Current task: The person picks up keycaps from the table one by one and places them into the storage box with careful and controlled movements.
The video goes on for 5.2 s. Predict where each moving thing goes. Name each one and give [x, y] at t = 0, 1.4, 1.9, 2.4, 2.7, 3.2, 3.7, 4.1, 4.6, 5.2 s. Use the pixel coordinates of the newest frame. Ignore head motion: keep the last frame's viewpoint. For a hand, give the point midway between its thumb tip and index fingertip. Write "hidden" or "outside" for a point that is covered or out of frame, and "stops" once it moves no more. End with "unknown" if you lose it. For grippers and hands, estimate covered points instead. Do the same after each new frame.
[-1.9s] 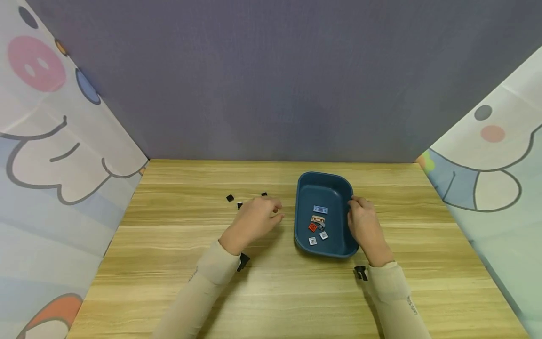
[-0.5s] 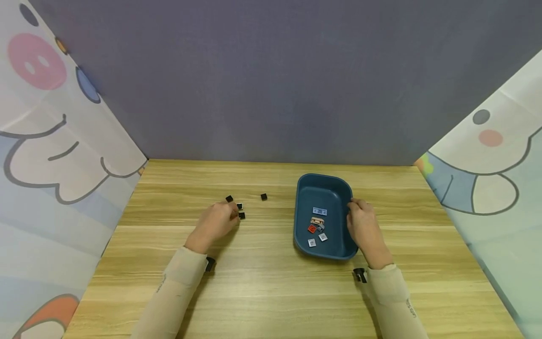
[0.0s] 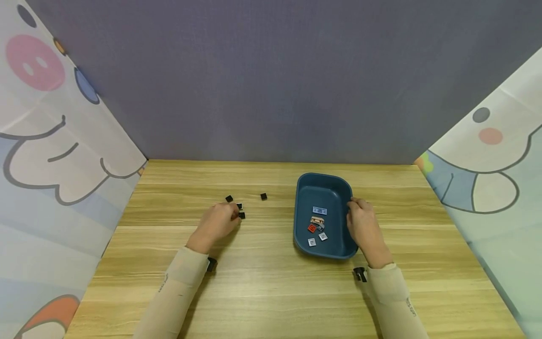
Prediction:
small black keycap: [242, 216] [293, 209] [315, 220] [308, 226] [304, 230] stops
left hand: [235, 223] [291, 213] [314, 225] [311, 224] [305, 222] [287, 212] [266, 203] [259, 200] stops

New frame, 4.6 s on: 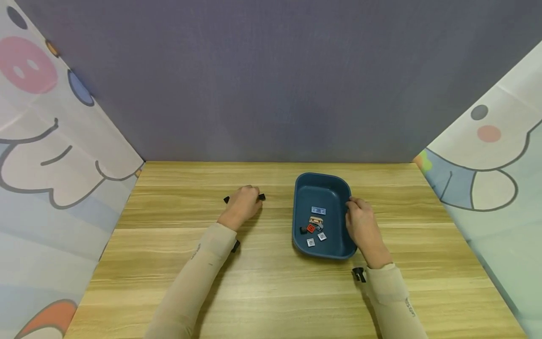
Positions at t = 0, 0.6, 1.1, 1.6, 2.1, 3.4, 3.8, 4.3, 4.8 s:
small black keycap: [262, 197] [262, 197] [263, 195] [273, 191] [299, 190] hidden [301, 209] stops
left hand: [257, 203] [257, 204] [257, 203] [269, 198] [296, 197] [304, 199] [287, 202] [263, 196] [232, 194]

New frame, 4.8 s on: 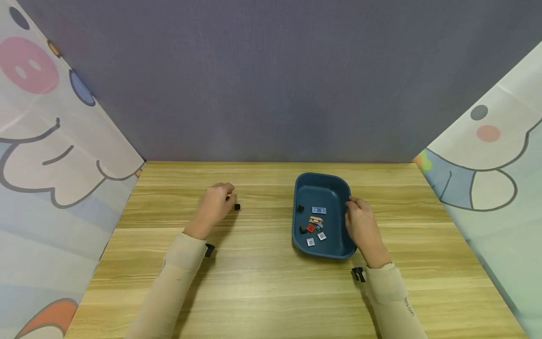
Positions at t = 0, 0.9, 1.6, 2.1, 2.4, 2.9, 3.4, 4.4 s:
small black keycap: [228, 198] [228, 199] [228, 199] [228, 199] [231, 193] [265, 182] [299, 186] [313, 204]
left hand: [232, 194] [221, 208] [222, 207] [222, 206] [227, 200] [262, 187] [298, 188] [317, 193]

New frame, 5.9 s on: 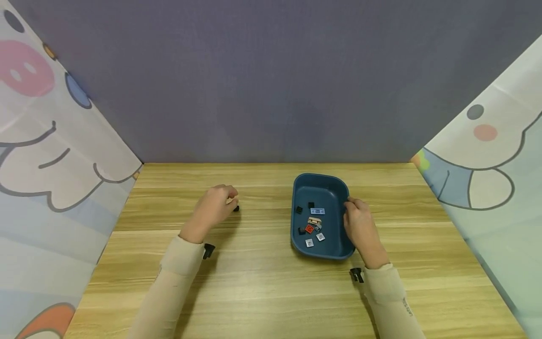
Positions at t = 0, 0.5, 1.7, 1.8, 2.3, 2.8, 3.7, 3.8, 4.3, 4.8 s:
small black keycap: [236, 208] [236, 208] [243, 201] [247, 199] [284, 192] [323, 211] [330, 225] stops
left hand: [234, 201] [228, 210] [238, 207] [242, 205] [281, 196] [322, 216] [321, 217] [317, 215] [277, 213] [258, 217]

